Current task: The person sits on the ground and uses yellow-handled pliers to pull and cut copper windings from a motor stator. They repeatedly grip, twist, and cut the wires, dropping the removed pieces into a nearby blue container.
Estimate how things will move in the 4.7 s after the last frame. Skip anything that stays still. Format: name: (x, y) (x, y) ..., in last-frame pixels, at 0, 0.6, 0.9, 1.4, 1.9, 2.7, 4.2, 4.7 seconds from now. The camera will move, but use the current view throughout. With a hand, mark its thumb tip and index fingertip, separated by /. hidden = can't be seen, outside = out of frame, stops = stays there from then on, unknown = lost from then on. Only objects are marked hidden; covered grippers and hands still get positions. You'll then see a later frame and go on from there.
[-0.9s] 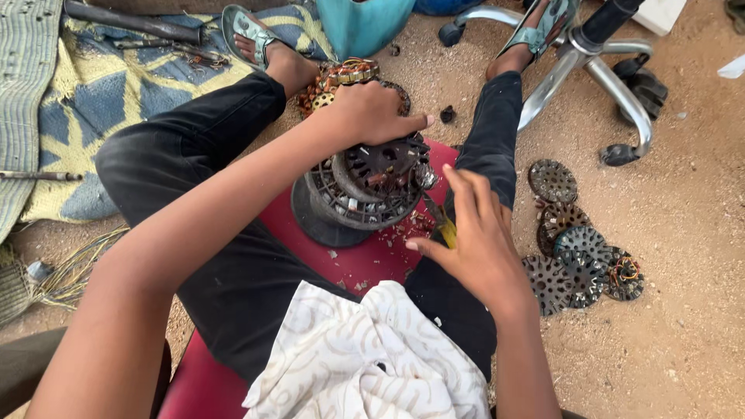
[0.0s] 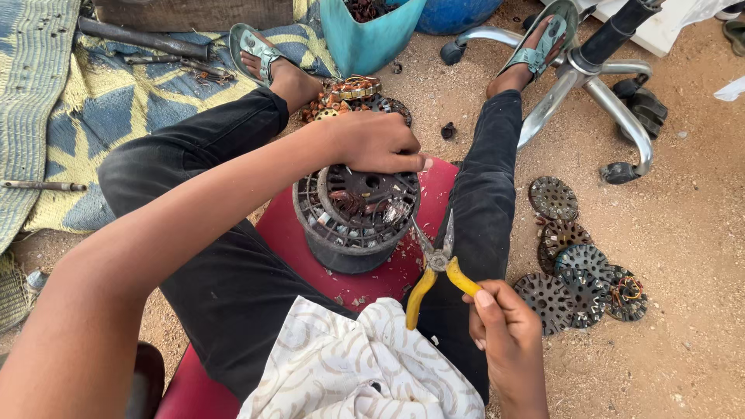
yellow-handled pliers: (438, 263) (423, 245) (417, 249) (407, 253) (414, 262) (425, 259) (450, 254) (441, 246)
dark slotted motor stator: (371, 190) (373, 189) (369, 197) (369, 199) (380, 198) (387, 198) (401, 198) (403, 196)
small clump of copper winding: (396, 213) (396, 213) (396, 213) (396, 213) (396, 213) (400, 220) (420, 216) (423, 214)
left hand: (423, 164)/(399, 160) (424, 166)/(401, 163) (425, 174)/(405, 170) (420, 176)/(402, 169) (434, 184)/(412, 175) (442, 180)/(418, 174) (455, 182)/(429, 175) (459, 185)/(434, 172)
right hand: (481, 294)/(466, 301) (462, 263)/(455, 283) (457, 262)/(455, 286) (450, 279)/(405, 265) (445, 290)/(427, 296) (450, 294)/(437, 296) (477, 281)/(466, 289) (467, 268)/(416, 270)

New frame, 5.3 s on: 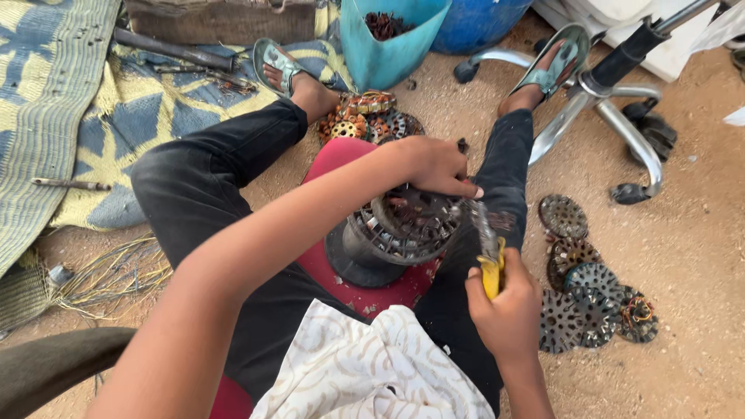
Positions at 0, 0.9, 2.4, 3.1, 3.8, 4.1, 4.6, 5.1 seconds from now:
yellow-handled pliers: (489, 250) (472, 268) (461, 287) (453, 264) (448, 260) (440, 261) (433, 266) (430, 270)
small clump of copper winding: (498, 220) (471, 202) (446, 132) stops
left hand: (476, 198)/(451, 188) (472, 246)/(484, 206) (436, 182)/(433, 173) (469, 151)/(453, 130) (477, 149)/(440, 158) (474, 152)/(433, 159) (471, 152)/(427, 164) (466, 146)/(426, 164)
right hand: (475, 269)/(490, 270) (462, 284)/(442, 260) (463, 308)/(477, 279) (459, 275)/(469, 255) (443, 268)/(458, 264) (434, 276)/(453, 278) (428, 279)/(444, 284) (424, 284)/(438, 287)

